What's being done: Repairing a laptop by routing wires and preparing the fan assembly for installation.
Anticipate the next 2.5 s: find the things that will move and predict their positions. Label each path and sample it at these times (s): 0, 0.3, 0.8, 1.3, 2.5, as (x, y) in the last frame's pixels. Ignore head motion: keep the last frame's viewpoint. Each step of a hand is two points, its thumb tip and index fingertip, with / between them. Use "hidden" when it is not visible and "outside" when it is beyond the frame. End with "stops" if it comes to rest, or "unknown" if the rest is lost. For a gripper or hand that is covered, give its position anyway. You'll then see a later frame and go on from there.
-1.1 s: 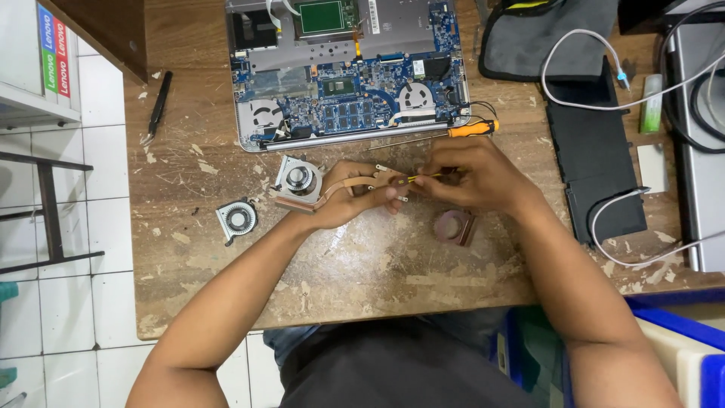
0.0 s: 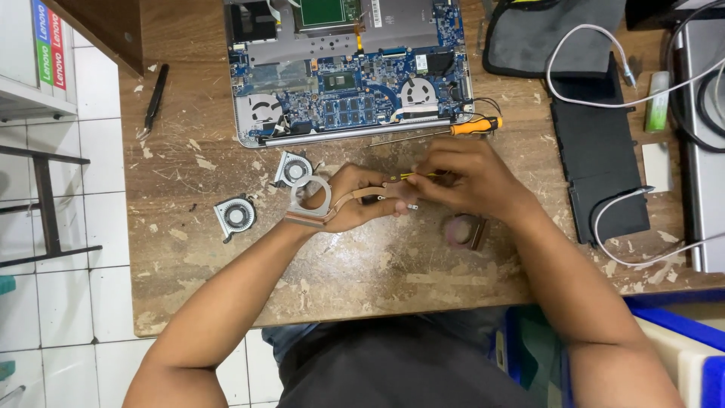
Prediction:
copper heat pipe heatsink assembly: (343, 198) (342, 199) (343, 197) (340, 187) (341, 183)
left hand: (412, 202)/(405, 208) (407, 206)/(404, 207) (409, 199)/(403, 207) (406, 202)/(404, 187) (393, 176)/(410, 181)

